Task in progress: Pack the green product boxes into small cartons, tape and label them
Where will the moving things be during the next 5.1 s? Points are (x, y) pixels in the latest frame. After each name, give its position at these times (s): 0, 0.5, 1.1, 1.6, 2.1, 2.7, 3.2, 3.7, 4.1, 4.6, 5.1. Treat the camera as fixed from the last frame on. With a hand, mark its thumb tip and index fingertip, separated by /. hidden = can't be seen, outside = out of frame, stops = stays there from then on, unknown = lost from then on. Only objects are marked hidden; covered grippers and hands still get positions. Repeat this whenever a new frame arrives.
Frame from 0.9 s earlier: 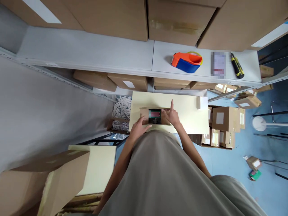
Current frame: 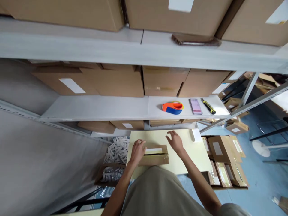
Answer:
small cardboard carton: (153, 155) (151, 152) (151, 152) (151, 152) (151, 152) (151, 152) (151, 152) (151, 153) (157, 153) (159, 152) (160, 153)
orange and blue tape dispenser: (172, 107) (171, 108) (157, 150) (152, 161) (153, 164) (154, 156) (153, 156) (154, 155) (172, 151) (182, 152) (179, 152)
left hand: (144, 147)/(146, 143) (165, 124)/(167, 121) (156, 155)/(154, 153) (146, 155)/(147, 155) (146, 157)/(147, 158) (136, 152)/(136, 154) (140, 151)/(140, 153) (145, 148)/(147, 143) (146, 148)/(147, 143) stops
right hand: (168, 135)/(167, 133) (171, 113)/(171, 108) (154, 154)/(156, 155) (155, 168)/(155, 163) (154, 168)/(159, 166) (153, 159)/(162, 158) (150, 161)/(161, 158) (150, 161)/(161, 159) (167, 158)/(176, 157) (176, 158)/(183, 156) (177, 155)/(177, 154)

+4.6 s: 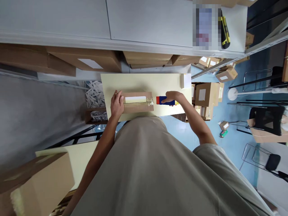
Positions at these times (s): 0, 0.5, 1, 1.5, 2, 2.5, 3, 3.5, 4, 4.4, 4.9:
small cardboard carton: (137, 102) (140, 102) (139, 103) (138, 102) (139, 99) (146, 95) stops
orange and blue tape dispenser: (166, 101) (163, 101) (167, 99) (173, 99) (175, 100) (175, 100) (171, 100) (173, 129) (183, 140) (183, 136) (181, 127)
left hand: (123, 96)/(122, 91) (123, 96)/(121, 90) (125, 99)/(116, 91) (129, 104)/(116, 100) (128, 101)/(120, 101) (134, 108)/(132, 107) (158, 117)/(156, 115) (170, 129)/(166, 125) (175, 136)/(171, 132) (174, 132)/(173, 129) (174, 124)/(170, 121)
right hand: (158, 106)/(166, 104) (159, 104)/(160, 103) (161, 102)/(165, 101) (169, 101)/(171, 100) (149, 96)/(151, 92) (162, 104)/(160, 100) (168, 103)/(168, 103) (171, 128)/(170, 126) (182, 138)/(179, 134) (182, 134)/(180, 130) (181, 127)/(179, 124)

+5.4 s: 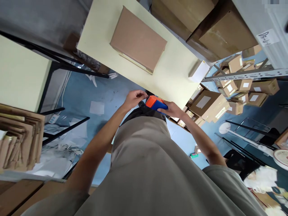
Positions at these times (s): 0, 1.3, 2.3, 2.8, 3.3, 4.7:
small cardboard carton: (138, 40) (139, 38) (142, 40) (145, 42) (150, 44) (139, 50)
orange and blue tape dispenser: (156, 104) (169, 84) (174, 77) (162, 75) (135, 70) (159, 84)
left hand: (149, 95)/(145, 95) (154, 60)/(152, 57) (141, 61)/(135, 50) (133, 54)/(133, 41) (170, 58)/(163, 49) (150, 75)/(154, 69)
right hand: (157, 110)/(163, 109) (165, 89)/(170, 86) (167, 80)/(170, 78) (157, 80)/(160, 75) (131, 76)/(125, 71) (160, 88)/(159, 82)

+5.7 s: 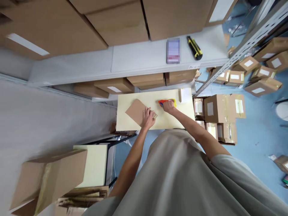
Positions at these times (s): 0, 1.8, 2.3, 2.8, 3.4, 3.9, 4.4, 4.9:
small cardboard carton: (140, 113) (140, 113) (143, 114) (165, 113) (165, 113) (159, 108) stops
left hand: (154, 119)/(155, 113) (153, 118)/(149, 113) (139, 98)/(136, 100) (154, 117)/(153, 119) (159, 115)/(159, 115) (155, 118)/(150, 113) (149, 110)/(147, 102) (159, 112)/(158, 106)

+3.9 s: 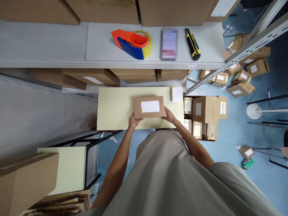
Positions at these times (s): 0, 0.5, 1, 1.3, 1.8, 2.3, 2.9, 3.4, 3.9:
white adhesive label: hidden hidden (175, 94) (177, 93) (179, 103) (177, 125) (164, 114) (162, 118) (151, 126)
left hand: (144, 118)/(139, 112) (138, 109)/(135, 100) (149, 113)/(148, 106) (163, 109)/(163, 98) (171, 108)/(174, 100) (178, 104)/(178, 103) (153, 120)/(155, 120) (152, 128)/(152, 126) (150, 127)/(150, 126)
right hand: (162, 118)/(161, 105) (174, 95)/(174, 86) (175, 92)/(173, 88) (180, 103)/(176, 102) (182, 109)/(178, 110) (175, 124)/(176, 123) (163, 106)/(167, 104) (158, 109)/(162, 106) (147, 128)/(151, 127)

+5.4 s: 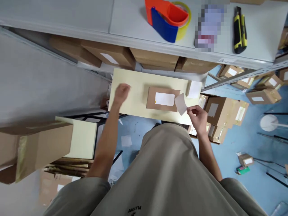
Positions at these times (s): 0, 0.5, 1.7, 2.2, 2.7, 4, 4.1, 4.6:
white adhesive label: (181, 104) (168, 104) (160, 118) (164, 99) stops
left hand: (134, 86)/(132, 87) (166, 113)/(163, 115) (153, 115)/(151, 114) (156, 97)/(155, 97) stops
right hand: (187, 108)/(188, 111) (165, 122)/(163, 121) (170, 121)/(169, 123) (173, 97)/(174, 101) (173, 98)/(173, 101) (161, 105)/(167, 94) (159, 107)/(167, 95) (149, 106)/(156, 93)

